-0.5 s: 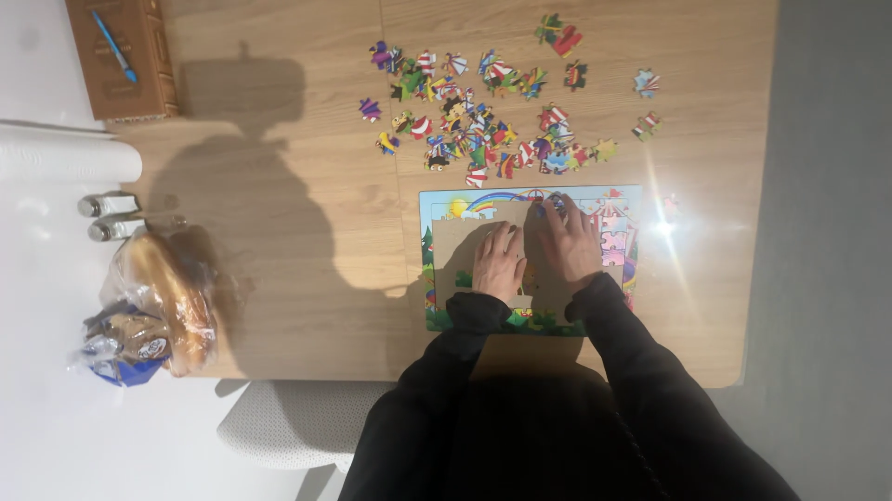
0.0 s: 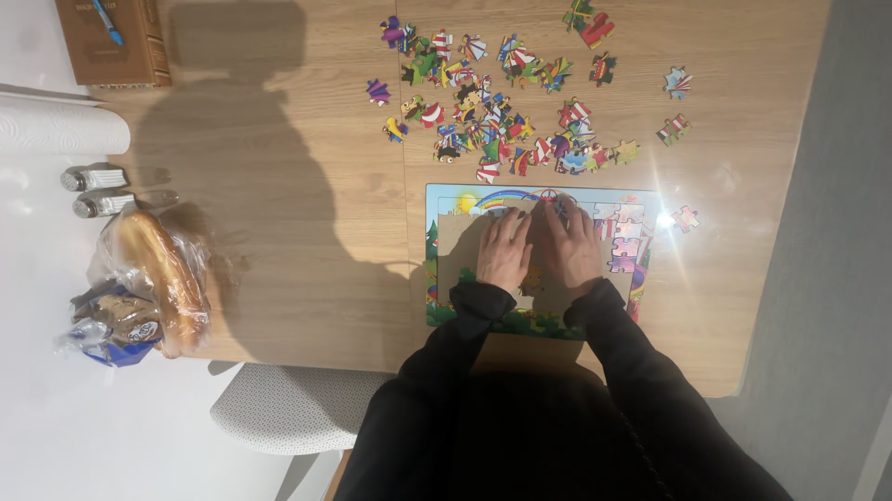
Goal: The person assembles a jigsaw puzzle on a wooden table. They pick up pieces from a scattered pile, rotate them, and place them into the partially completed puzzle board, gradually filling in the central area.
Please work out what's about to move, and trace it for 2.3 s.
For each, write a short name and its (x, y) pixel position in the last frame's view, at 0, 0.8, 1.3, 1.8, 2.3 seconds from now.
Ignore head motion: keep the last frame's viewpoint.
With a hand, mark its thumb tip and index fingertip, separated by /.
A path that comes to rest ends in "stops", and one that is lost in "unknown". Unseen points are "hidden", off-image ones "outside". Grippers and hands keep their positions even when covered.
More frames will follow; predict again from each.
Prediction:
red and white striped puzzle piece: (525, 160) (557, 192) (592, 263) (613, 260) (615, 243)
left hand: (530, 244)/(529, 218) (537, 233)/(524, 206) (581, 267)/(581, 262) (590, 270)/(585, 257) (594, 260)/(601, 245)
right hand: (547, 234)/(547, 206) (555, 195)/(558, 189) (599, 271)/(602, 265) (615, 263)/(626, 264) (615, 249)/(622, 255)

